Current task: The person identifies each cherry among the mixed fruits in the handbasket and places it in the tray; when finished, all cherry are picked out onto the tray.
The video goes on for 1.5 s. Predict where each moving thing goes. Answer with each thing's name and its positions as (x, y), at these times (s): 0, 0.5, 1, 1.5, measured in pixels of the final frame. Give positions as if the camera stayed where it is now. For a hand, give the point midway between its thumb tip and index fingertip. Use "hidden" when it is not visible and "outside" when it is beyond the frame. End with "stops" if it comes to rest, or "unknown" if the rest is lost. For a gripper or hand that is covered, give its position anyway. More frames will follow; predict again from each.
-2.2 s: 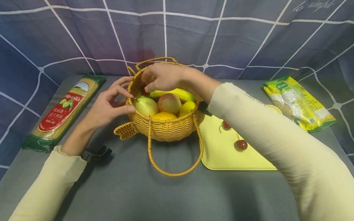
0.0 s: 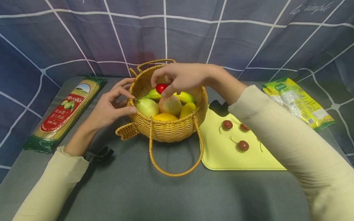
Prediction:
bright red cherry: (161, 88) (200, 98) (241, 121) (243, 138)
right hand: (157, 93) (196, 103) (239, 125) (251, 139)

